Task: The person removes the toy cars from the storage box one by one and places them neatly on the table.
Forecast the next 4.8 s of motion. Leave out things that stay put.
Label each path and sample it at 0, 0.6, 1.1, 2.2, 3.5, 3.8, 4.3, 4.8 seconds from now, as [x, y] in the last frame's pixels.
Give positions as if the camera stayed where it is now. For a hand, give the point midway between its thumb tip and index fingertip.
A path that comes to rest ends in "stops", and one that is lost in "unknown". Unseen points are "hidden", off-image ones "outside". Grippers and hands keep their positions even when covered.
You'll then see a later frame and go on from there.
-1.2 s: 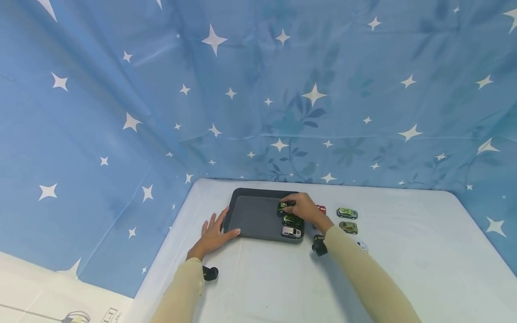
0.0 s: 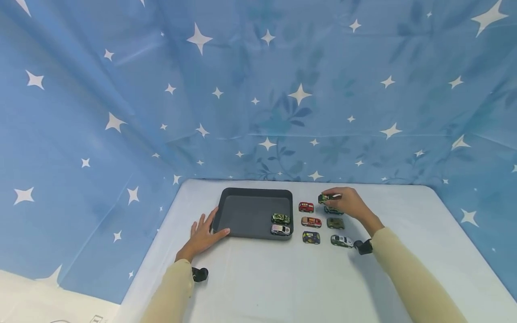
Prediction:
dark green and black toy car: [329, 198] [359, 206] stops
right hand: [328, 199] [360, 208] [364, 212] [351, 195] [287, 196] [279, 204] [280, 218] [279, 214]

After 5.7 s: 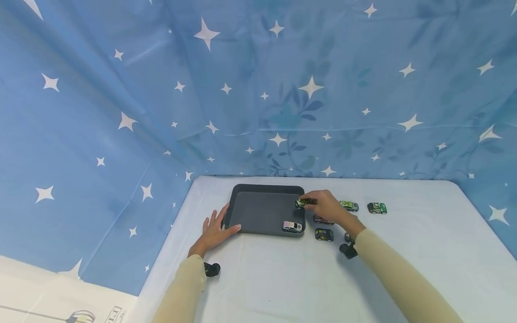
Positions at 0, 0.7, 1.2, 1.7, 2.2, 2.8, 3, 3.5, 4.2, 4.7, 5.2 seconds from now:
lime green and black patterned toy car: [306, 203] [344, 208] [375, 213] [383, 220] stops
right hand: [306, 204] [345, 209] [375, 215] [384, 221] [384, 222] [382, 216] [381, 212] [365, 204] [331, 198] [305, 198] [291, 209]

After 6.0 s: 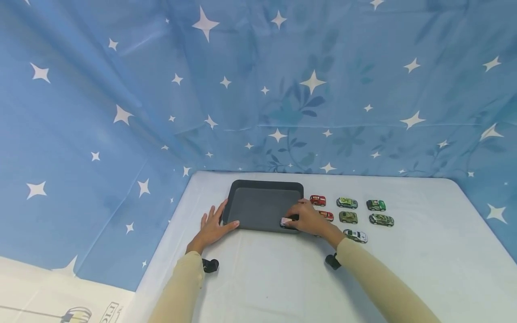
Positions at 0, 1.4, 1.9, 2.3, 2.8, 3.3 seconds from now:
white and pink toy car: [289, 222] [286, 216] [302, 211] [331, 214] [363, 221] [378, 233]
right hand: [288, 223] [286, 218] [303, 212] [330, 216] [363, 224] [379, 233]

